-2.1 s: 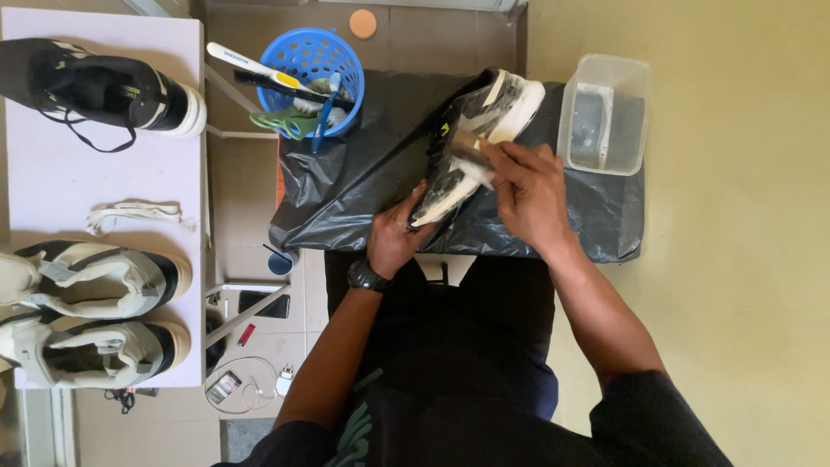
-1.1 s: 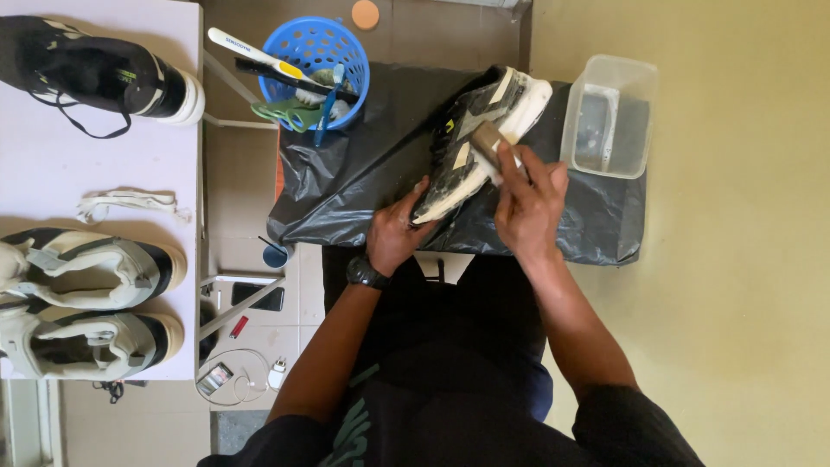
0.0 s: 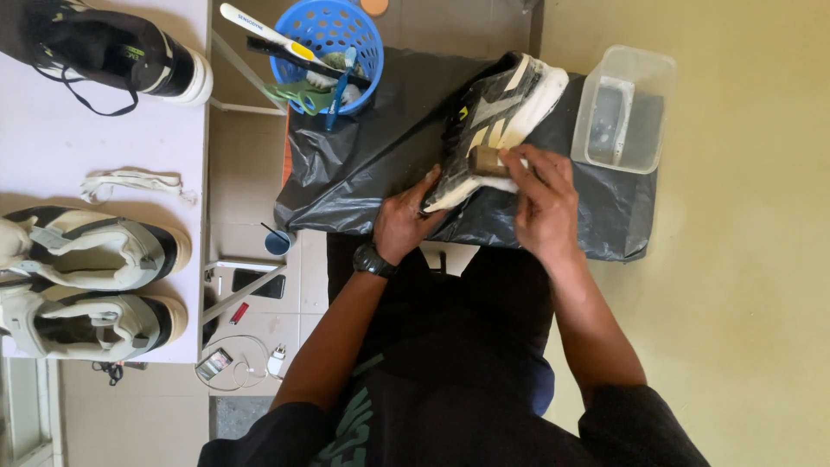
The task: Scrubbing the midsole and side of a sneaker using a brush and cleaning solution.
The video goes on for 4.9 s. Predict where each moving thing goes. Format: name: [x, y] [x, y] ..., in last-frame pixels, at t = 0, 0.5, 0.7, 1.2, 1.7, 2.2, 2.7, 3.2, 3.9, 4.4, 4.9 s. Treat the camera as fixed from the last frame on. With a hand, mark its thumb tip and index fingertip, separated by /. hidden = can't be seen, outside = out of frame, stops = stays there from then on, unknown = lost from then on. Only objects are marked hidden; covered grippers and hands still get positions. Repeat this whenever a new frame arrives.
wooden scrub brush: [501, 162] [518, 140] [529, 132] [514, 149] [428, 219] [504, 154] [510, 160] [436, 217] [516, 144] [430, 219] [536, 133]
right hand: [522, 173]/[504, 158] [509, 160]/[518, 120] [500, 147]/[520, 121] [473, 179]/[499, 145] [405, 248]/[405, 226] [470, 188]/[489, 151] [467, 186]/[494, 157] [413, 246]/[414, 225] [488, 171]/[505, 138] [407, 251]/[406, 227] [507, 150]/[534, 119]

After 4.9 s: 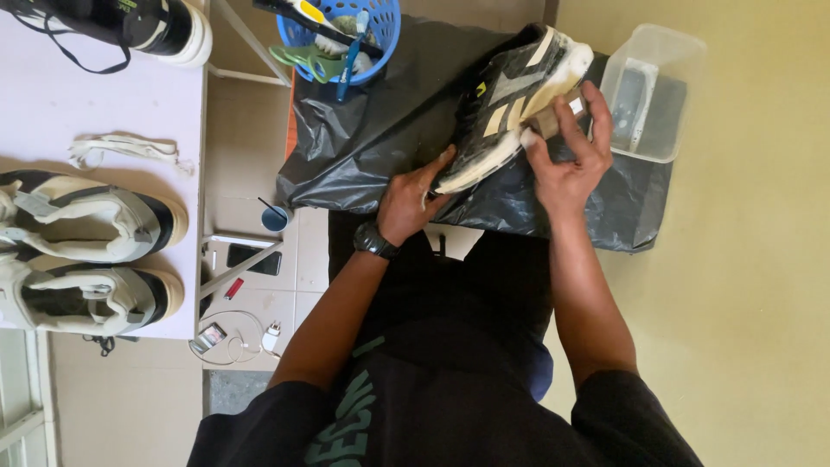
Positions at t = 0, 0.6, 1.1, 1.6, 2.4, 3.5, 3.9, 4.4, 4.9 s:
wooden scrub brush: [560, 114] [472, 187] [519, 152] [519, 151] [537, 132] [513, 156] [549, 125] [449, 202] [527, 143]
right hand: [527, 131]/[559, 99] [435, 216]/[447, 191] [491, 191]/[508, 150] [483, 182]/[507, 145] [507, 164]/[532, 122] [481, 194]/[496, 155] [519, 151]/[548, 112] [426, 231]/[426, 212] [497, 181]/[514, 136]

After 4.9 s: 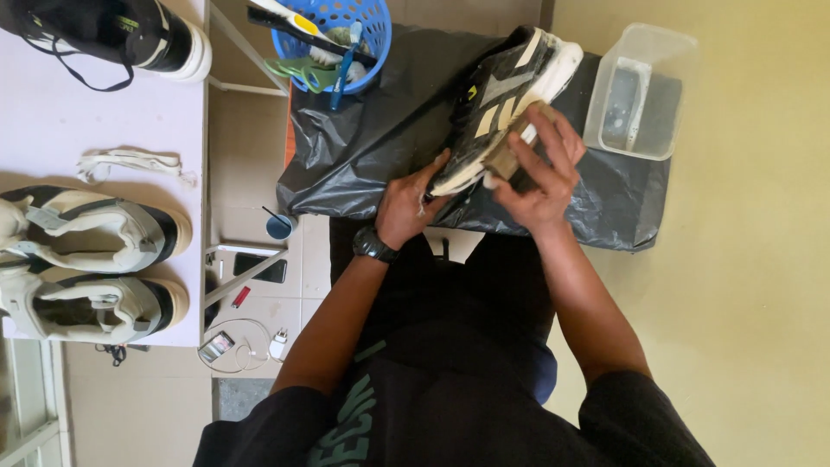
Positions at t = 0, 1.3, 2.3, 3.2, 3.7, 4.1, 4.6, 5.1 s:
wooden scrub brush: [517, 143] [532, 128] [499, 168] [455, 199] [498, 163] [515, 143] [534, 130] [440, 207]
right hand: [489, 182]/[504, 137] [505, 155]/[527, 114] [466, 205]/[479, 170] [433, 225]/[434, 208] [468, 209]/[480, 169] [495, 188]/[509, 143] [505, 161]/[532, 120] [421, 237]/[419, 219]

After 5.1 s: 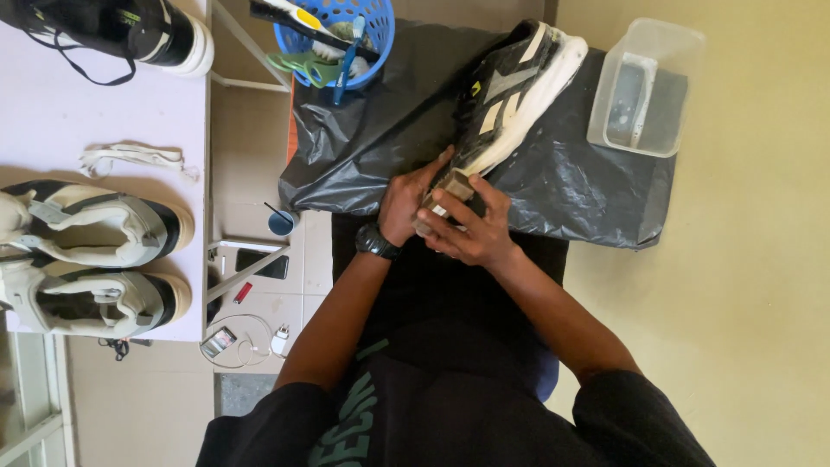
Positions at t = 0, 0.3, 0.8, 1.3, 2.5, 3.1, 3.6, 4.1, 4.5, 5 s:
wooden scrub brush: [444, 202] [507, 163] [540, 136] [455, 203] [501, 178] [547, 137] [539, 146] [476, 198] [556, 128] [468, 198]
right hand: [424, 233]/[422, 214] [472, 203]/[492, 166] [506, 164]/[539, 127] [436, 230]/[433, 217] [463, 217]/[476, 187] [510, 172]/[531, 134] [498, 181]/[523, 144] [452, 232]/[452, 213] [523, 156]/[548, 117] [441, 230]/[440, 207]

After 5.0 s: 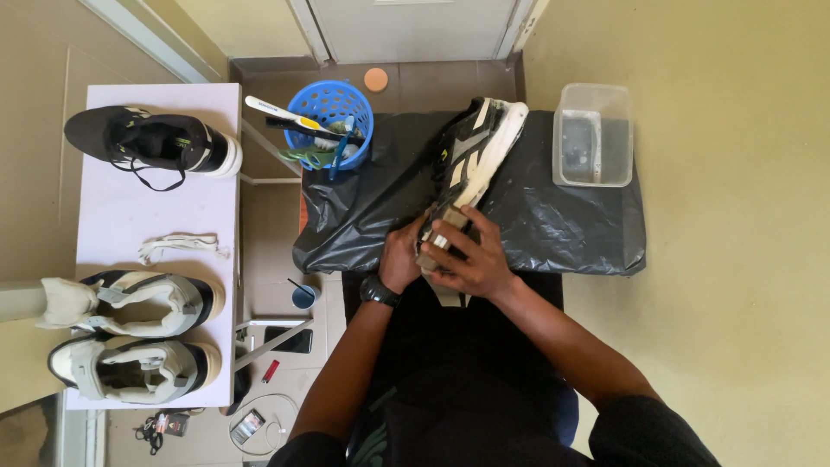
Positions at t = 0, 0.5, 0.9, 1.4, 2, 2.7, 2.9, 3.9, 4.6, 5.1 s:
wooden scrub brush: [442, 239] [490, 181] [491, 185] [439, 241] [504, 170] [473, 203] [490, 179] [460, 216] [470, 209] [460, 224]
right hand: [423, 269]/[419, 249] [471, 216]/[480, 182] [468, 213]/[481, 179] [427, 269]/[417, 251] [479, 196]/[494, 164] [453, 235]/[455, 207] [472, 208]/[482, 176] [442, 248]/[442, 222] [445, 240]/[454, 211] [442, 253]/[443, 231]

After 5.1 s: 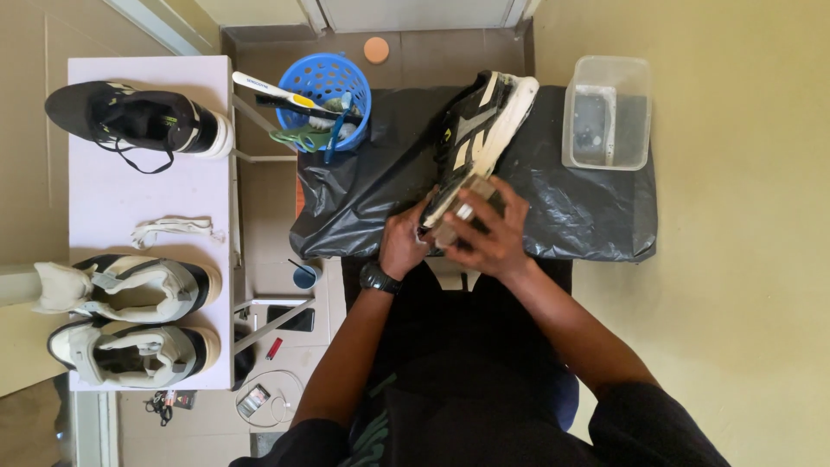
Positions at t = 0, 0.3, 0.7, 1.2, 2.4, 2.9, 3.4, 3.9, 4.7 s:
wooden scrub brush: [463, 211] [509, 158] [485, 192] [454, 219] [439, 234] [500, 166] [495, 179] [457, 219] [513, 154]
right hand: [444, 242]/[445, 219] [489, 185]/[505, 151] [452, 225]/[466, 195] [441, 250]/[436, 230] [421, 258]/[416, 246] [480, 199]/[490, 164] [464, 212]/[476, 181] [441, 252]/[436, 229] [488, 182]/[506, 147]

